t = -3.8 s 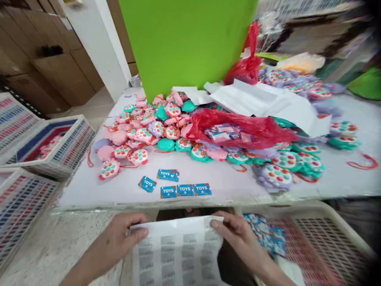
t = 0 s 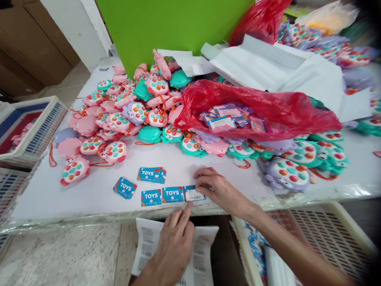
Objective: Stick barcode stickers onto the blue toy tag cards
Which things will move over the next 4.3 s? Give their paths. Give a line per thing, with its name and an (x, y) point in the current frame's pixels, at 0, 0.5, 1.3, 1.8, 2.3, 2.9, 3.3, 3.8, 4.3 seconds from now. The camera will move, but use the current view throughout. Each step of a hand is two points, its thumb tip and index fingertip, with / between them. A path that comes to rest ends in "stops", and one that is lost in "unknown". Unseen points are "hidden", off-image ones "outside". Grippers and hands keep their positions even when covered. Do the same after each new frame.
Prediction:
white barcode sticker sheet: (182, 258) (182, 258) (178, 259) (179, 266) (164, 279) (153, 279) outside outside outside
blue toy tag card: (194, 193) (194, 193) (195, 194) (198, 189) (205, 189) stops
white barcode sticker: (196, 195) (196, 195) (195, 195) (198, 190) (205, 190) stops
left hand: (187, 228)/(193, 231) (189, 226)/(193, 227) (186, 224)/(192, 225) (179, 237)/(187, 240) (149, 243)/(152, 241) (110, 262)/(112, 245) (108, 283)/(110, 284) outside/(125, 266) outside
right hand: (198, 187)/(198, 193) (198, 186)/(198, 194) (190, 180)/(192, 165) (203, 187)/(199, 177) (184, 231)/(187, 241) (185, 251)/(186, 257) (199, 250)/(195, 230) (218, 266)/(219, 240) (228, 275)/(224, 256)

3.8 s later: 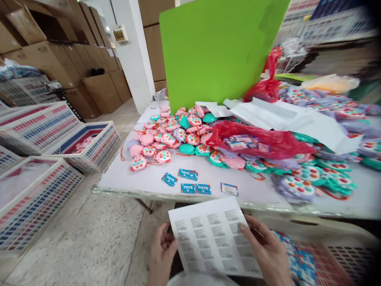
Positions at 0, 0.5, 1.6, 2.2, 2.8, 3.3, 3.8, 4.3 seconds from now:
white barcode sticker sheet: (213, 240) (214, 243) (202, 233) (202, 249) (208, 248) (211, 251) (212, 252) (215, 252)
left hand: (178, 238)/(171, 226) (177, 233)/(168, 218) (167, 210)/(161, 203) (170, 222)/(170, 222) (214, 225)/(218, 233) (221, 231)/(225, 237) (216, 229)/(218, 234) (217, 227)/(222, 236)
right hand: (241, 225)/(242, 218) (248, 229)/(246, 225) (240, 211)/(236, 203) (228, 223)/(227, 232) (229, 232)/(224, 225) (233, 228)/(230, 237) (236, 228)/(235, 237) (228, 231)/(227, 236)

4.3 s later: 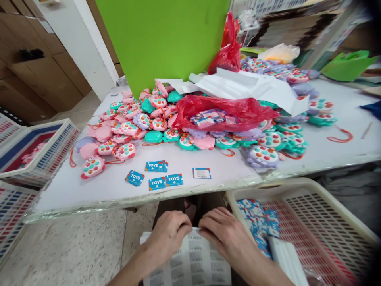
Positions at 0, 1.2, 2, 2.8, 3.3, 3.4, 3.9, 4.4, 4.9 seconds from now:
white barcode sticker sheet: (188, 262) (204, 261) (206, 269) (202, 265) (201, 268) (202, 268) (203, 263) stops
left hand: (189, 228)/(195, 236) (179, 235)/(184, 236) (190, 235)/(194, 243) (195, 229)/(199, 243) (199, 235)/(205, 239) (199, 234)/(204, 241) (196, 227)/(199, 237) (201, 225)/(206, 228) (202, 225)/(208, 233)
right hand: (200, 229)/(200, 234) (208, 224)/(213, 239) (203, 232)/(203, 240) (224, 228)/(221, 231) (208, 228)/(204, 234) (212, 226)/(207, 230) (232, 227)/(228, 220) (230, 226)/(226, 221) (230, 227)/(224, 226)

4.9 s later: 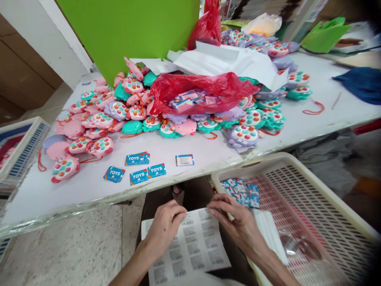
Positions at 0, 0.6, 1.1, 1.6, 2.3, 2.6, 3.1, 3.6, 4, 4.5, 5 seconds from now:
white barcode sticker sheet: (186, 250) (186, 251) (186, 252) (186, 252) (188, 243) (190, 245) (189, 249) (188, 247) (187, 243) (178, 233) (172, 211)
white barcode sticker: hidden hidden hidden hidden hidden hidden hidden hidden (167, 219) (166, 204) (156, 173)
left hand: (185, 213)/(191, 219) (189, 215)/(196, 218) (187, 215)/(194, 223) (189, 213)/(194, 224) (163, 217)/(166, 218) (161, 217)/(161, 223) (162, 216)/(166, 224) (162, 216)/(165, 226) (160, 216)/(162, 225) (148, 213)/(154, 215) (144, 203)/(153, 202)
right hand: (211, 210)/(206, 210) (198, 211)/(192, 213) (196, 214)/(195, 221) (192, 214)/(192, 219) (195, 207)/(197, 216) (186, 209)/(183, 210) (167, 214)/(165, 220) (169, 217)/(163, 215) (174, 219)/(167, 210) (172, 198)/(172, 202) (157, 166)/(157, 171)

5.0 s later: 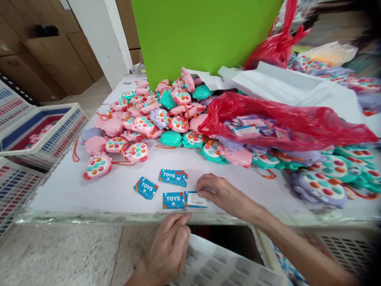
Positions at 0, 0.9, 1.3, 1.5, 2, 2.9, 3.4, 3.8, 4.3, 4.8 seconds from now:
white barcode sticker sheet: (223, 269) (220, 262) (220, 262) (222, 263) (221, 260) (208, 263) (193, 265) (187, 267) (185, 269) (184, 272)
blue toy tag card: (196, 199) (196, 199) (196, 199) (196, 199) (196, 199) (208, 200) stops
white barcode sticker: (197, 200) (196, 201) (196, 201) (196, 201) (196, 200) (208, 201) stops
left hand: (182, 238)/(192, 240) (184, 233)/(193, 234) (183, 232)/(193, 234) (185, 232)/(194, 233) (183, 229)/(192, 231) (170, 236)/(179, 236) (171, 239)/(172, 241) (165, 234)/(165, 228) (167, 238)/(170, 252) (159, 237)/(163, 250)
right hand: (199, 192)/(199, 198) (198, 192)/(200, 200) (198, 192)/(200, 200) (198, 193)/(199, 200) (200, 190)/(195, 190) (211, 198)/(201, 191) (187, 240)/(185, 247) (186, 245)/(177, 232) (190, 249)/(180, 234) (194, 236)/(191, 239)

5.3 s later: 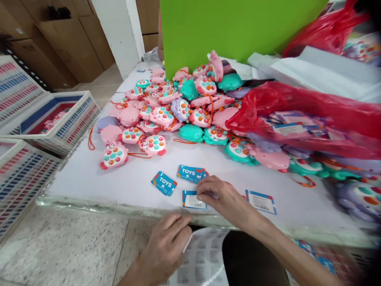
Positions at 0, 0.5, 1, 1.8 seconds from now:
right hand: (198, 195)/(198, 201) (198, 194)/(198, 202) (198, 194)/(199, 203) (199, 191)/(193, 183)

